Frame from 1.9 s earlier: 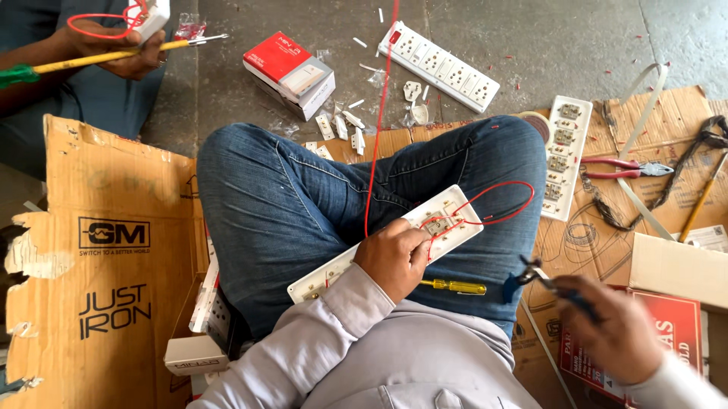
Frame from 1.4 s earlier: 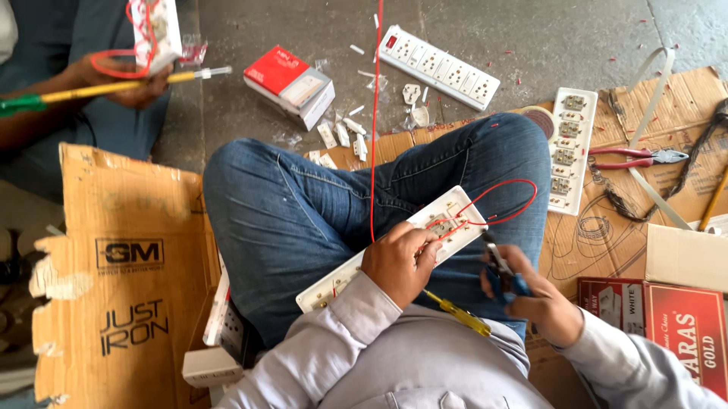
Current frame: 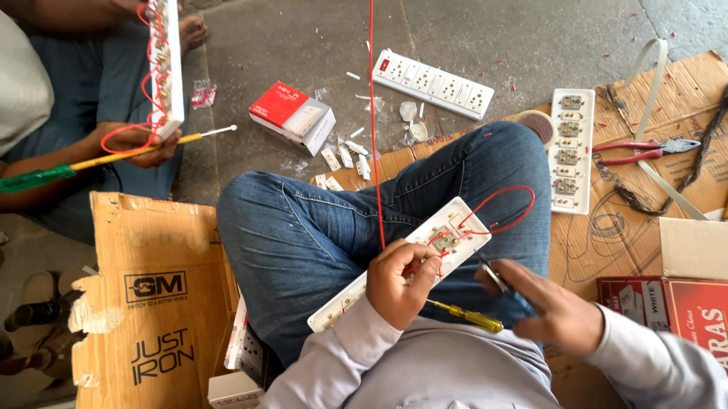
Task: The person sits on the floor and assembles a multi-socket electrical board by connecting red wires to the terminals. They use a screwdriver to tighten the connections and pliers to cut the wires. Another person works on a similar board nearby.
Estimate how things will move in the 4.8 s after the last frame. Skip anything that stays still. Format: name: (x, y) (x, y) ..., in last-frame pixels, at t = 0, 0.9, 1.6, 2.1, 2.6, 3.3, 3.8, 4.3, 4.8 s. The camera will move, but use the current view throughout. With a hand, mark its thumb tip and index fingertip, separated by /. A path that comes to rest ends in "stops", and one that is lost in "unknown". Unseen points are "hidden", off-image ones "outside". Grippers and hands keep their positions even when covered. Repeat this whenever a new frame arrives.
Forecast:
white socket board with red wiring: (399, 265) (409, 277) (407, 273) (405, 272) (404, 270) (405, 272) (405, 274) (438, 281) (411, 278)
blue-handled wire cutter: (505, 286) (482, 292) (527, 258) (517, 248) (516, 246) (520, 247) (559, 235) (523, 359) (523, 359)
long red wire: (373, 131) (391, 130) (416, 111) (418, 112) (413, 114) (419, 115) (424, 107) (435, 100) (427, 104)
left hand: (436, 261)/(435, 259) (472, 291)/(443, 292) (482, 230)/(485, 224) (483, 234)/(489, 226) (486, 233)/(486, 225) (483, 233)/(485, 228) (484, 238)/(484, 236) (482, 223)/(473, 214) (480, 239)/(479, 218)
right hand: (519, 325)/(487, 269) (494, 325)/(480, 278) (533, 296)/(529, 227) (533, 281)/(516, 217) (532, 273)/(515, 220) (540, 273)/(519, 224) (550, 254)/(548, 218) (500, 314)/(501, 269) (482, 241)/(483, 228)

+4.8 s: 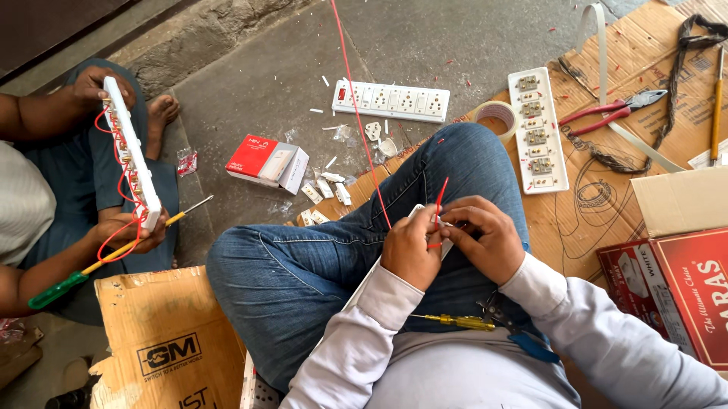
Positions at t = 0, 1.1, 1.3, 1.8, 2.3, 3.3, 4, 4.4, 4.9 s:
white socket board with red wiring: (389, 284) (412, 291) (414, 291) (421, 292) (413, 290) (404, 292) (393, 295) (398, 307) (401, 307)
long red wire: (359, 119) (383, 106) (397, 113) (421, 117) (452, 120) (438, 135) (442, 138) (435, 140) (442, 138)
left hand: (445, 231)/(438, 211) (440, 237)/(438, 242) (427, 228)/(429, 222) (452, 242)/(452, 234) (438, 244)/(437, 241) (427, 246)/(426, 242) (403, 244)/(414, 227) (427, 253)/(430, 248) (431, 262)/(430, 265)
right hand: (447, 232)/(445, 219) (445, 238)/(452, 223) (446, 239)/(449, 221) (456, 238)/(450, 214) (450, 239)/(445, 236) (433, 254)/(434, 242) (436, 248)/(435, 240) (440, 257)/(438, 247) (449, 262)/(442, 256)

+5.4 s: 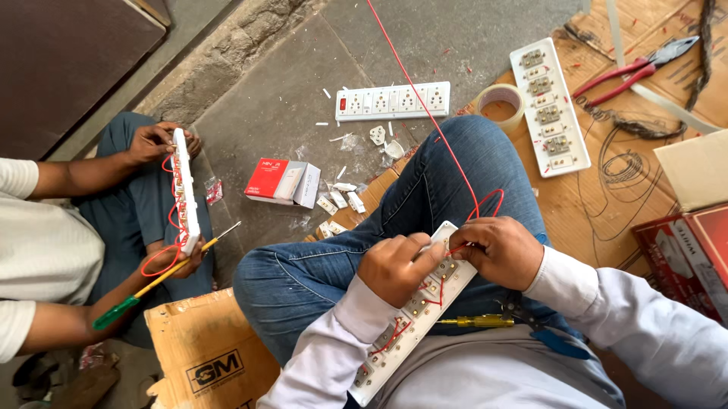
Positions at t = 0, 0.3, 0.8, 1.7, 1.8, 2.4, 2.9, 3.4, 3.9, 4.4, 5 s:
long red wire: (432, 118) (426, 122) (434, 125) (432, 130) (434, 129) (421, 125) (439, 120) (441, 124) (438, 128) (431, 133) (450, 146)
left hand: (430, 258)/(439, 242) (438, 260)/(438, 253) (426, 254)/(423, 238) (442, 262)/(439, 258) (444, 254)/(441, 261) (431, 260)/(434, 260) (453, 264)/(445, 260) (452, 262)/(446, 259) (452, 273)/(452, 263) (450, 271)/(449, 258) (457, 273)/(449, 262)
right hand: (457, 254)/(455, 248) (457, 257)/(454, 249) (455, 255)/(453, 246) (452, 257)/(453, 252) (452, 257)/(453, 252) (453, 263)/(451, 253) (464, 263)/(457, 251) (472, 267)/(464, 258) (473, 269)/(462, 260) (474, 271)/(464, 261) (487, 272)/(463, 260)

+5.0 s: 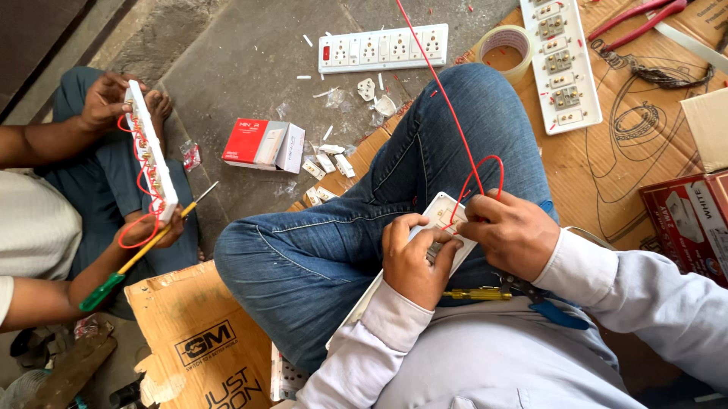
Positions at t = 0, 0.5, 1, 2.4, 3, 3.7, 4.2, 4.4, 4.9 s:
white socket board with red wiring: (404, 278) (407, 277) (405, 276) (407, 251) (406, 238) stops
small yellow screwdriver: (474, 294) (474, 294) (474, 294) (488, 258) (430, 189) (434, 184) (443, 178) stops
long red wire: (448, 105) (446, 102) (435, 102) (384, 62) (338, 49) (336, 47) (334, 49) (332, 53) (338, 50)
left hand: (455, 245)/(447, 234) (462, 241)/(452, 234) (458, 243)/(446, 236) (453, 222)/(446, 212) (430, 192)/(432, 184) (428, 194)/(431, 186) stops
right hand: (488, 243)/(461, 232) (490, 245)/(468, 234) (478, 236)/(459, 236) (509, 263)/(501, 246) (464, 182)/(440, 184) (464, 189)/(453, 177) (460, 181)/(453, 164) (467, 184)/(451, 169) (468, 180)/(457, 174)

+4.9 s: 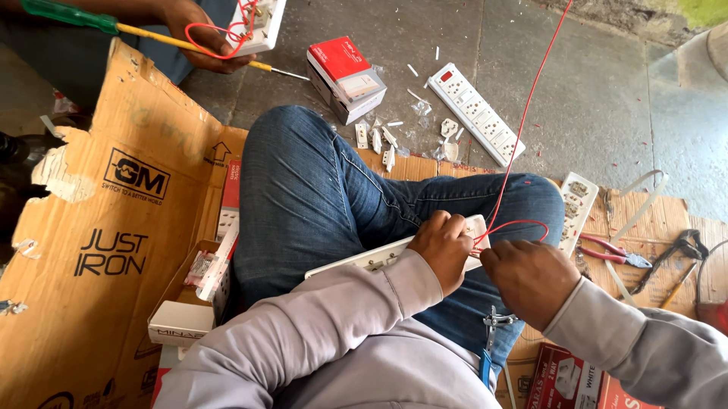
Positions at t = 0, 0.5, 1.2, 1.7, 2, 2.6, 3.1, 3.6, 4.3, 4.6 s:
white socket board with red wiring: (398, 262) (398, 265) (398, 287) (386, 271) (385, 274) (420, 275) (410, 270) (412, 275) (401, 279) (397, 275)
blue-handled wire cutter: (491, 334) (491, 334) (491, 334) (491, 334) (498, 357) (553, 316) (542, 283) (547, 283) (543, 281) (543, 271)
small yellow screwdriver: (489, 258) (495, 269) (435, 348) stops
long red wire: (522, 119) (518, 125) (500, 125) (405, 123) (413, 133) (471, 131) (440, 126) (438, 125) (443, 133) (444, 140)
left hand: (455, 255)/(463, 251) (460, 255)/(466, 253) (478, 224)/(473, 218) (401, 298)/(403, 286) (402, 288)/(410, 280) (443, 289)/(451, 286) (421, 307)/(419, 287) (427, 298)/(425, 292) (407, 310)/(417, 296) (399, 309)/(410, 298)
right hand: (499, 273)/(492, 263) (495, 272)/(490, 268) (484, 376)/(519, 302) (456, 402)/(490, 314) (456, 385)/(500, 331) (508, 343)/(504, 291) (492, 312)/(498, 270) (496, 313)/(501, 270) (492, 309)/(499, 266) (492, 303)/(502, 263)

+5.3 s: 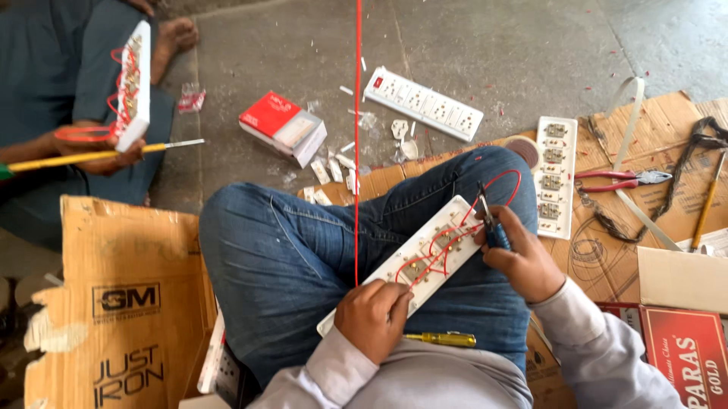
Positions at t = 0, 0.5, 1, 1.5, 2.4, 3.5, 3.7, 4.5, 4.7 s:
white socket board with red wiring: (403, 273) (407, 264) (407, 262) (415, 259) (417, 276) (419, 285) (417, 285) (408, 284) (409, 285)
blue-handled wire cutter: (493, 228) (471, 308) (449, 311) (467, 325) (528, 285) (510, 281) (507, 289) stops
long red wire: (357, 145) (365, 158) (372, 154) (361, 159) (451, 112) (449, 110) (434, 108) stops
left hand: (411, 293)/(407, 291) (409, 291)/(399, 295) (412, 296)/(404, 294) (407, 287)/(399, 283) (490, 257)/(489, 252) (504, 276)/(482, 265) (509, 271)/(473, 267) (482, 263)/(480, 247) (482, 263)/(480, 247)
right hand: (491, 255)/(485, 216) (485, 343)/(451, 307) (473, 345)/(437, 315) (493, 364)/(454, 326) (527, 317)/(527, 249) (513, 310)/(512, 258) (502, 316)/(502, 268) (505, 316)/(504, 257) (506, 313)/(502, 256)

